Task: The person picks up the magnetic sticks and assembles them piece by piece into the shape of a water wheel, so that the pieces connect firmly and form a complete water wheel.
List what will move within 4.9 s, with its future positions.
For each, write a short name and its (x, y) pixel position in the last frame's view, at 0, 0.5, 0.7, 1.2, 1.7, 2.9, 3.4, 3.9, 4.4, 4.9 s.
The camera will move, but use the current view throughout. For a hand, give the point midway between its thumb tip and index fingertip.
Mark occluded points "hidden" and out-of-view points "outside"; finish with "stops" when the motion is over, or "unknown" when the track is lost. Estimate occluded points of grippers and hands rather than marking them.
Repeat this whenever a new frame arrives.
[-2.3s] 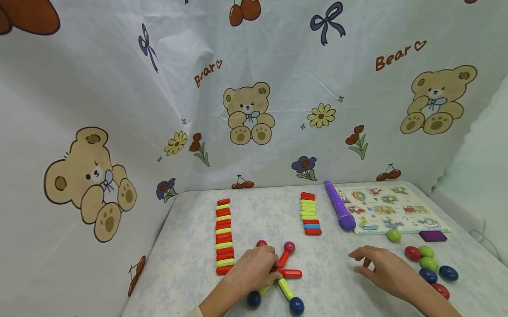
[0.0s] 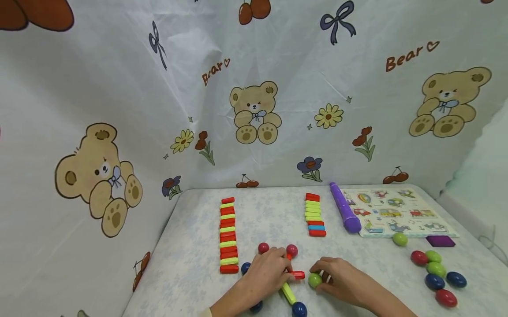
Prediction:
green magnetic ball: (315, 280) (312, 274) (314, 273) (320, 277) (320, 277) (320, 277) (320, 277) (321, 280) (324, 289) (326, 295)
red magnetic stick: (229, 269) (229, 269) (229, 269) (229, 269) hidden (285, 245) (285, 248) (292, 251) (298, 252) (304, 255)
left hand: (297, 280) (299, 279) (296, 279) (297, 280) (249, 268) (287, 250) (289, 251) (294, 254) (253, 256) (239, 269)
right hand: (317, 287) (315, 281) (315, 279) (303, 256) (304, 254) (304, 255) (304, 254) (306, 257) (314, 262) (318, 266)

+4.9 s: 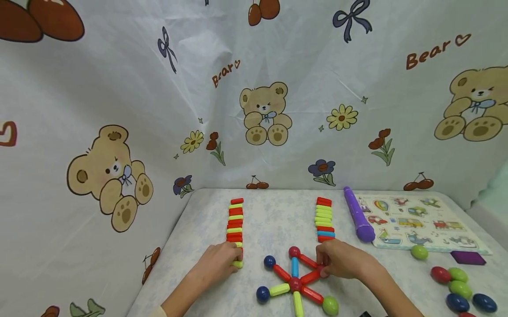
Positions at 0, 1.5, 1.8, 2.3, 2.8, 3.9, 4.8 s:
green magnetic ball: (330, 306) (330, 307) (330, 307) (325, 310) (325, 311) (322, 316) (321, 316)
red magnetic stick: (309, 262) (309, 262) (309, 262) (310, 264) (312, 267) (322, 274) (323, 275)
yellow-green magnetic stick: (237, 264) (282, 251) (284, 254) (287, 255) (286, 256) (297, 258) (298, 259)
red magnetic stick: (231, 256) (231, 256) (231, 256) (231, 256) (239, 254) (256, 256) (274, 259)
left hand: (243, 270) (288, 256) (289, 258) (292, 258) (254, 259) (262, 262) (277, 266)
right hand: (324, 274) (324, 275) (323, 275) (315, 266) (304, 257) (314, 263) (315, 264)

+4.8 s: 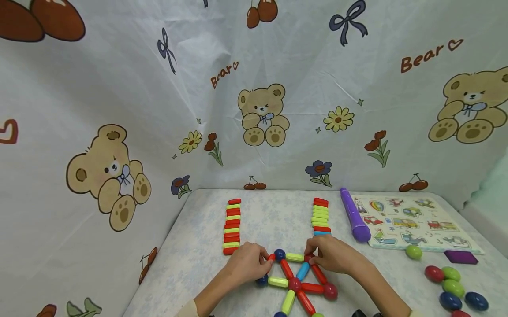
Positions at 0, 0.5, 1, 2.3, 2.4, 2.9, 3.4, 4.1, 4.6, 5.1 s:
green magnetic ball: (317, 315) (317, 316) hidden hidden hidden (288, 314) (280, 310) (274, 308) (266, 303) (266, 300)
red magnetic stick: (319, 274) (319, 275) (321, 285) (330, 299) (330, 299) (328, 299) (323, 299) (319, 305) (313, 312) (313, 312)
yellow-green magnetic stick: (294, 257) (295, 257) (301, 261) (318, 268) (318, 268) (320, 269) (321, 269) (322, 275) (322, 284) (325, 286)
red magnetic stick: (271, 258) (274, 263) (278, 260) (291, 257) (291, 257) (294, 253) (298, 252) (300, 254) (303, 259) (310, 262)
red magnetic stick: (230, 252) (230, 252) (230, 252) (238, 254) (243, 254) (264, 255) (270, 254) (278, 256) stops
left hand: (274, 266) (277, 269) (282, 262) (244, 259) (248, 260) (268, 261) (274, 260) (279, 259) (284, 260) (259, 249)
right hand: (311, 263) (312, 264) (306, 261) (307, 260) (307, 260) (310, 259) (314, 259) (315, 262) (313, 263) (299, 257)

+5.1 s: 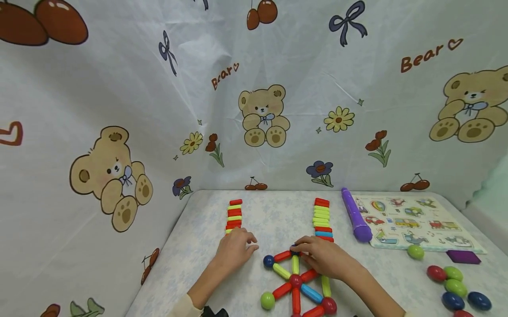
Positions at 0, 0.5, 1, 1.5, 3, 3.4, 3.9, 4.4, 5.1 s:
green magnetic ball: (268, 300) (269, 286) (269, 285) (269, 283) (267, 278) (267, 273) (266, 267) (272, 263) (277, 255)
red magnetic stick: (314, 312) (310, 312) (309, 313) (308, 312) (301, 313) (283, 311) (281, 310) (281, 308) (275, 300)
yellow-green magnetic stick: (326, 286) (330, 292) (332, 294) (331, 295) (327, 301) (319, 310) (318, 311) (322, 312) (305, 315)
red magnetic stick: (311, 262) (319, 265) (320, 265) (321, 266) (323, 270) (323, 281) (325, 287) (330, 291) (328, 296)
red magnetic stick: (283, 256) (293, 252) (295, 252) (296, 252) (298, 253) (302, 258) (301, 257) hidden hidden
yellow-green magnetic stick: (233, 247) (235, 247) (240, 251) (265, 252) (277, 258) (278, 258) (278, 260) (286, 258) (292, 254)
red magnetic stick: (234, 241) (234, 241) (234, 241) (234, 241) (234, 241) (234, 241) (235, 241) (236, 242) (241, 252)
left hand: (261, 249) (238, 251) (244, 256) (270, 255) (281, 263) (283, 264) (266, 251) (240, 247) (245, 257)
right hand: (300, 257) (311, 256) (312, 256) (312, 256) (314, 259) (315, 265) (296, 257) (301, 259) (308, 258)

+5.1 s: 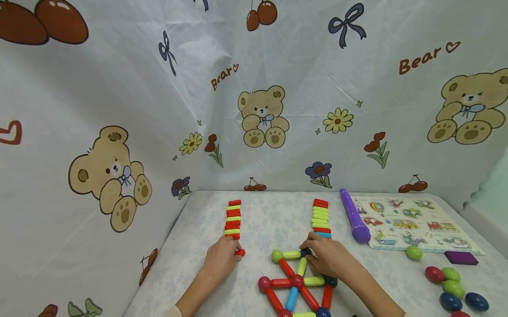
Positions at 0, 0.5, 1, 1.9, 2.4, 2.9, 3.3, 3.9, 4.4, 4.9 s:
magnetic stick-and-ball wheel: (298, 281) (296, 280) (295, 279) (293, 279) (293, 279) (293, 277) (292, 276) (294, 272) stops
green magnetic ball: (276, 255) (280, 253) (281, 252) (280, 250) (282, 250) (279, 249) (278, 248) (278, 244) stops
red magnetic stick: (274, 300) (270, 294) (269, 293) (267, 291) (266, 289) (266, 289) (266, 289) (271, 287) stops
yellow-green magnetic stick: (304, 315) (296, 314) (295, 314) (291, 313) (290, 313) (291, 311) (292, 310) (296, 304) stops
red magnetic stick: (327, 297) (324, 300) (323, 302) (320, 302) (319, 302) (319, 300) (319, 297) (321, 289) stops
red magnetic stick: hidden hidden (322, 272) (319, 271) (319, 272) (317, 268) (316, 266) (316, 260) (315, 258) (311, 253)
yellow-green magnetic stick: (291, 254) (294, 254) (296, 253) (295, 254) (296, 253) (294, 252) (292, 251) (295, 246) (293, 245) (289, 244)
red magnetic stick: (240, 253) (256, 250) (271, 256) (272, 259) (271, 260) (270, 260) (269, 259) hidden hidden hidden
red magnetic stick: (233, 236) (233, 236) (233, 236) (233, 236) (235, 237) (236, 238) (269, 242) (294, 258) stops
left hand: (243, 258) (261, 256) (276, 261) (277, 263) (248, 240) (240, 243) (272, 247) (298, 260) stops
right hand: (307, 258) (310, 260) (312, 260) (311, 260) (312, 261) (310, 258) (309, 256) (309, 250) (314, 245) (395, 241)

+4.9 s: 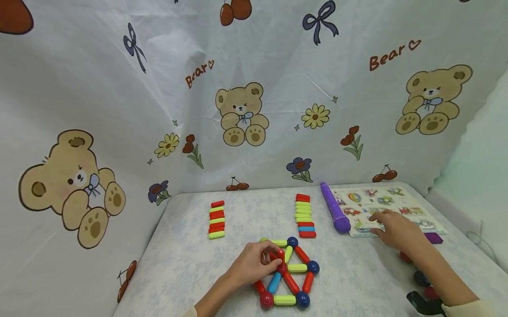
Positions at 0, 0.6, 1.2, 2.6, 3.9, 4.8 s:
green magnetic ball: (383, 235) (375, 230) (289, 240) (280, 247) stops
yellow-green magnetic stick: (217, 235) (217, 235) (217, 235) (216, 234) (264, 248) (263, 248)
left hand: (285, 260) (285, 259) (285, 259) (221, 237) (267, 248) (220, 233)
right hand: (373, 230) (374, 233) (291, 244) (282, 251) stops

